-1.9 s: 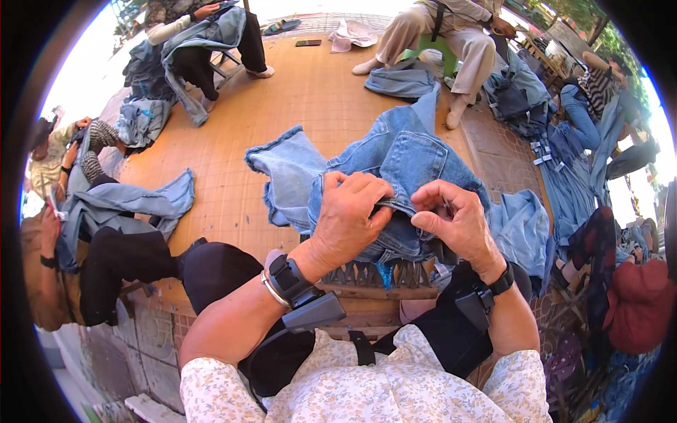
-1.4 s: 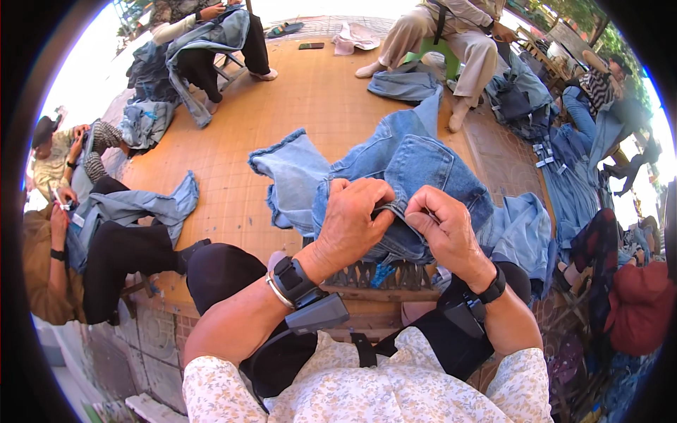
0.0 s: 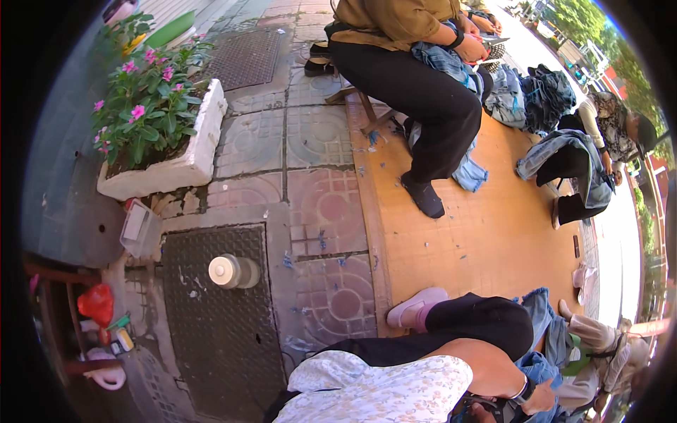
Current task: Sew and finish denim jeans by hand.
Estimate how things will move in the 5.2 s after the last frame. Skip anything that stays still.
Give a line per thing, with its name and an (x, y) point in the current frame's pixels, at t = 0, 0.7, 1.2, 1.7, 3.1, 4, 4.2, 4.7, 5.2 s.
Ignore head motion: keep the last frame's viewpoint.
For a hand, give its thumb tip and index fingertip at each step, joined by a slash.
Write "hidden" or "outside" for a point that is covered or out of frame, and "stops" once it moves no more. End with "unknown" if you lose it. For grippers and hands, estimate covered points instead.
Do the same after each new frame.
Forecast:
blue denim jeans: (538, 364) (528, 351) (530, 392) (527, 393) (533, 401) stops
left hand: (535, 407)/(536, 405) (529, 403)/(533, 400) (521, 390)/(532, 386) (512, 380)/(537, 370) (527, 401)/(531, 404) (516, 410)/(514, 409) (520, 411)/(516, 410) (500, 422)/(502, 421) outside/(495, 421)
right hand: (476, 401)/(479, 393) (517, 406)/(519, 415) (525, 412)/(530, 409) (536, 415)/(533, 414) (540, 422)/(541, 413) (540, 417)/(538, 412) stops

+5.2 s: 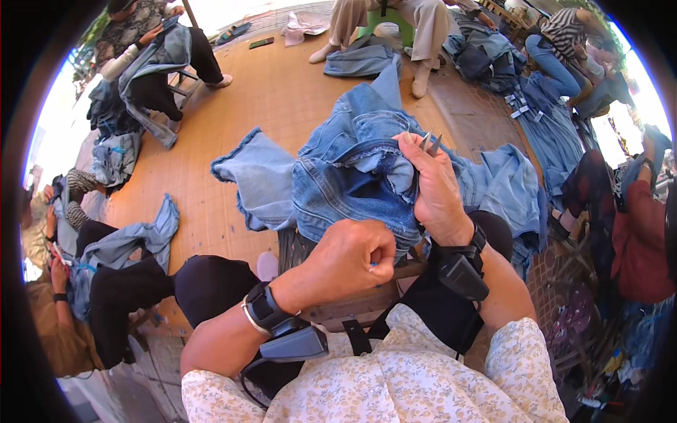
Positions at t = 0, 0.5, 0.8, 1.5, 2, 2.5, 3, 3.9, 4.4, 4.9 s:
left hand: (388, 256)/(384, 253) (375, 298)/(376, 291) (405, 364)/(417, 366) (397, 263)/(390, 246) (405, 232)/(399, 219) (402, 239)/(398, 239) (397, 227)/(392, 216) (395, 227)/(387, 233) (412, 220)/(411, 223) (411, 232)/(408, 230)
right hand: (404, 132)/(400, 138) (398, 127)/(392, 134) (396, 129)/(392, 135) (392, 134)/(384, 137) (400, 129)/(398, 137) (407, 130)/(407, 133) stops

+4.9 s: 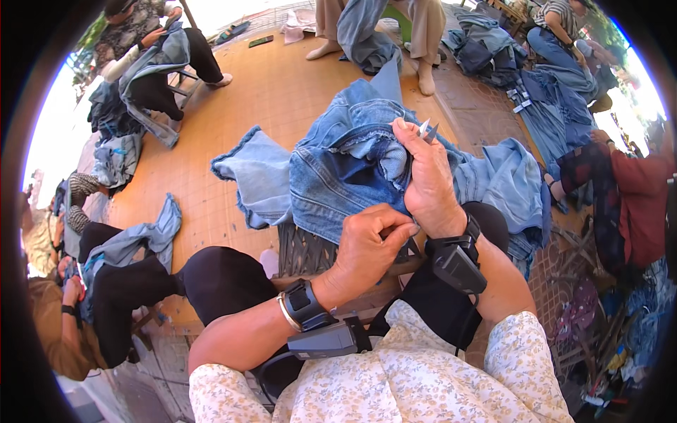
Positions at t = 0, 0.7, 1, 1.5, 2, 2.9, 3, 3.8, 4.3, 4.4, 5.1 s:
left hand: (410, 228)/(407, 225) (412, 301)/(404, 299) (387, 312)/(382, 310) (366, 269)/(380, 257) (341, 232)/(343, 227) (346, 244)/(347, 240) (345, 244)/(346, 240) (353, 256)/(353, 252) (349, 271)/(342, 276) (351, 270)/(346, 276) (362, 248)/(363, 237)

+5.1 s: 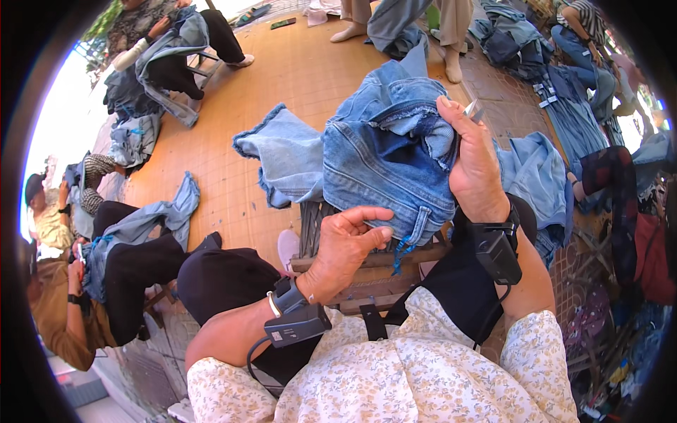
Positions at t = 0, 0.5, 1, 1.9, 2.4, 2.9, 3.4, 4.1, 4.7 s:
blue denim jeans: (382, 157) (387, 155) (386, 154) (389, 155) (396, 151) (398, 146) (399, 149) (408, 102) (395, 141)
small metal thread snips: (473, 110) (477, 110) (478, 110) (500, 131) (489, 143) (488, 143) (457, 136) (579, 104) (519, 123)
left hand: (389, 231)/(390, 220) (398, 281)/(390, 280) (388, 258)/(392, 237) (360, 190)/(374, 179) (414, 240)/(415, 218) (410, 246)/(410, 225) (357, 200)/(379, 197) (246, 88)/(268, 72) (317, 152)/(321, 134)
right hand: (442, 100)/(441, 102) (447, 99)/(447, 101) (447, 97)/(446, 100) (469, 123)/(467, 126) (458, 142)/(458, 139) (462, 136)/(464, 127) (447, 138)/(461, 132) (553, 81)/(548, 86) (495, 149)/(502, 153)

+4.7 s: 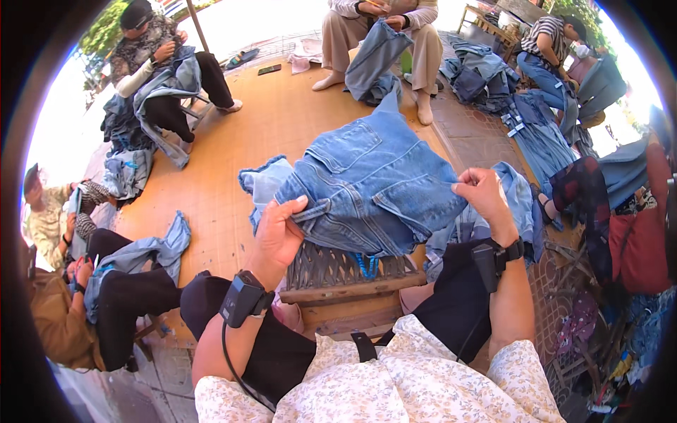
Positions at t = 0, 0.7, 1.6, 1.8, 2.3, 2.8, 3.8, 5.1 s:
blue denim jeans: (365, 185) (372, 196) (379, 205) (382, 205) (384, 207) (387, 208) (393, 218) (376, 235)
small metal thread snips: (468, 157) (410, 189) (424, 170) (433, 166) (446, 162) (459, 159) (450, 168) (423, 183)
left hand: (301, 197)/(304, 182) (363, 253)/(366, 238) (391, 278)/(383, 275) (388, 281)/(390, 275) (347, 224)/(363, 220) (338, 223)/(352, 217) (344, 222)/(333, 214) (357, 208)/(369, 196)
right hand: (454, 183)/(461, 185) (390, 192)/(396, 179) (410, 175)/(406, 167) (415, 173)/(410, 174) (429, 164)/(421, 168) (448, 154)/(433, 151) (425, 166)/(423, 173) (391, 199)/(385, 185)

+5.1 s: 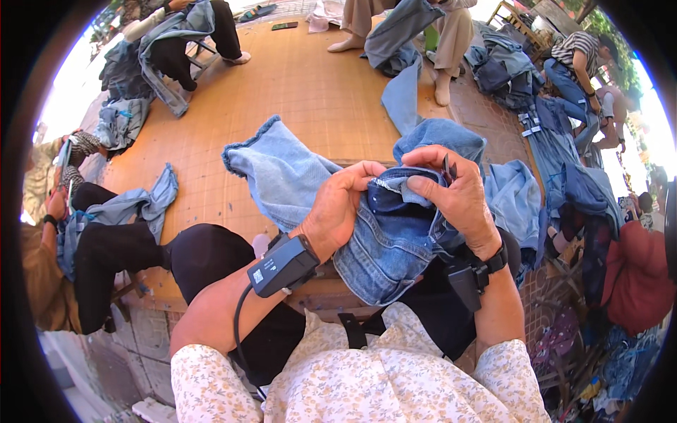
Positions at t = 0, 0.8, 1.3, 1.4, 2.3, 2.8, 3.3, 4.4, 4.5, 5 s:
small metal thread snips: (450, 169) (448, 165) (435, 193) (433, 189) (429, 214) (438, 192) (424, 199) (442, 199) (434, 204) (431, 252)
left hand: (368, 182)/(385, 172) (396, 194)/(402, 163) (392, 201)/(401, 169) (391, 200)/(400, 168) (386, 182)/(390, 166) (384, 181)/(388, 168) (383, 181)/(388, 169) (386, 183)/(392, 169) (386, 183)/(392, 169) (382, 176)/(388, 162)
right hand: (411, 180)/(406, 163) (417, 175)/(421, 161) (411, 189)/(407, 175) (408, 195)/(402, 176) (402, 205)/(399, 193) (405, 191)/(412, 183) (401, 188)/(412, 182) (410, 190)/(414, 191) (407, 191)/(412, 191) (398, 235)/(406, 234)

